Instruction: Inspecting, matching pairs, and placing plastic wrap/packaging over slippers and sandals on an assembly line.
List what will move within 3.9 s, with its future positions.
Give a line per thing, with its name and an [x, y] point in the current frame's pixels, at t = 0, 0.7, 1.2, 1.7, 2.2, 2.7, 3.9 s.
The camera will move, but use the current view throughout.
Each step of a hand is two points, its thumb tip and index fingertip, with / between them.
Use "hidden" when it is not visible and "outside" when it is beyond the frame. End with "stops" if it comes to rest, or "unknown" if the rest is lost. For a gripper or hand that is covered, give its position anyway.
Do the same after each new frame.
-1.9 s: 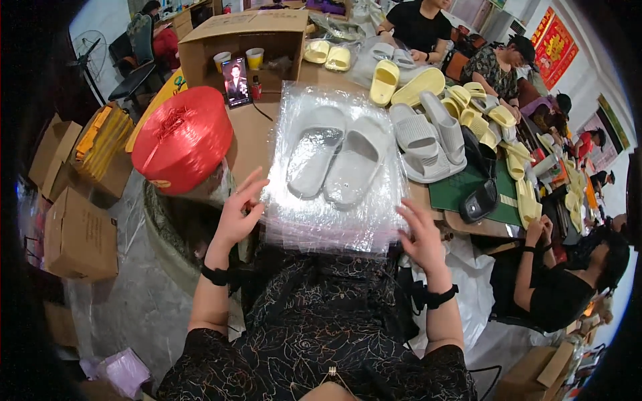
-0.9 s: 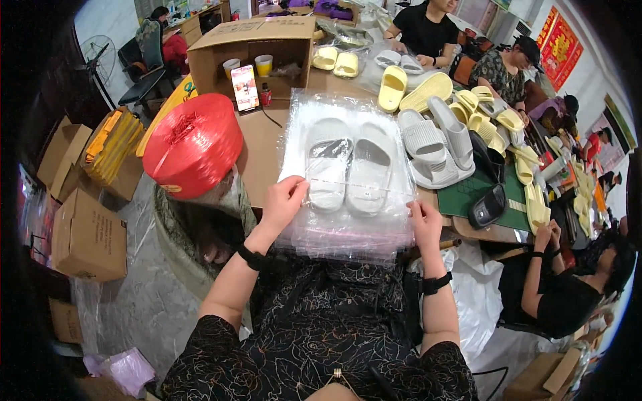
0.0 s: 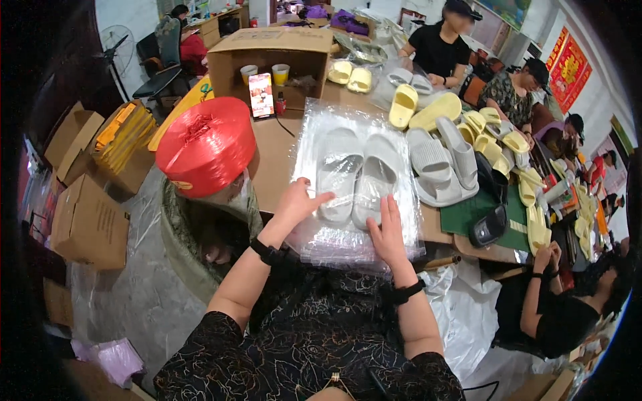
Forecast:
pair of grey slippers in a clear bag: [356, 177] [360, 173] [373, 161] [372, 158] [258, 245] [219, 228] hidden
left hand: [328, 195]/[305, 181] [336, 199]/[319, 180] [339, 204]/[341, 180] [342, 219]/[348, 205] [217, 287]/[225, 264] [202, 230]/[209, 229] [345, 223]/[349, 205]
right hand: [369, 221]/[385, 198] [370, 221]/[387, 199] [375, 221]/[422, 199] [375, 222]/[391, 206] [376, 241]/[388, 208] [370, 244]/[386, 212] [381, 226]/[399, 202]

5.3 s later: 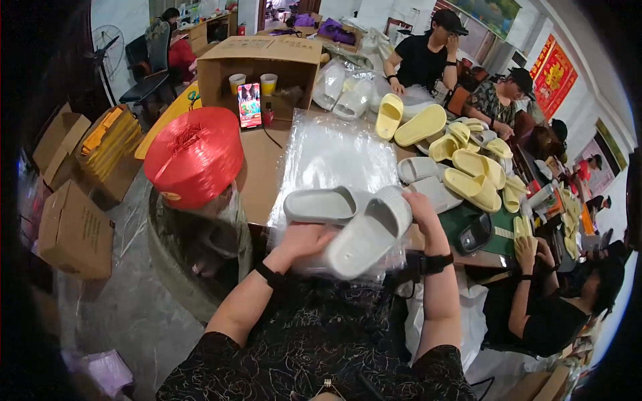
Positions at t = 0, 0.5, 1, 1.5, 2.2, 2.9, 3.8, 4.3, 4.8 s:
pair of grey ribbed slippers: [351, 221] [352, 206] [355, 199] [361, 196] [438, 244] [411, 253] [373, 274] [380, 256] [355, 219]
clear plastic bag: [339, 175] [339, 175] [339, 175] [339, 175] [339, 175] [339, 175] [341, 188] [343, 188] [349, 189]
left hand: [332, 236]/[330, 222] [334, 234]/[335, 208] [333, 234]/[339, 208] [334, 235]/[334, 214] [339, 235]/[343, 206] [327, 250]/[341, 220] [335, 206]/[340, 200] [355, 242]/[372, 231] [354, 251]/[373, 244]
right hand: [402, 193]/[400, 199] [407, 195]/[406, 194] [352, 204]/[372, 204] [365, 181]/[374, 190] [448, 242]/[441, 247] [423, 253]/[419, 262] [391, 274]/[390, 262] [381, 258]/[389, 257] [357, 212]/[361, 216]

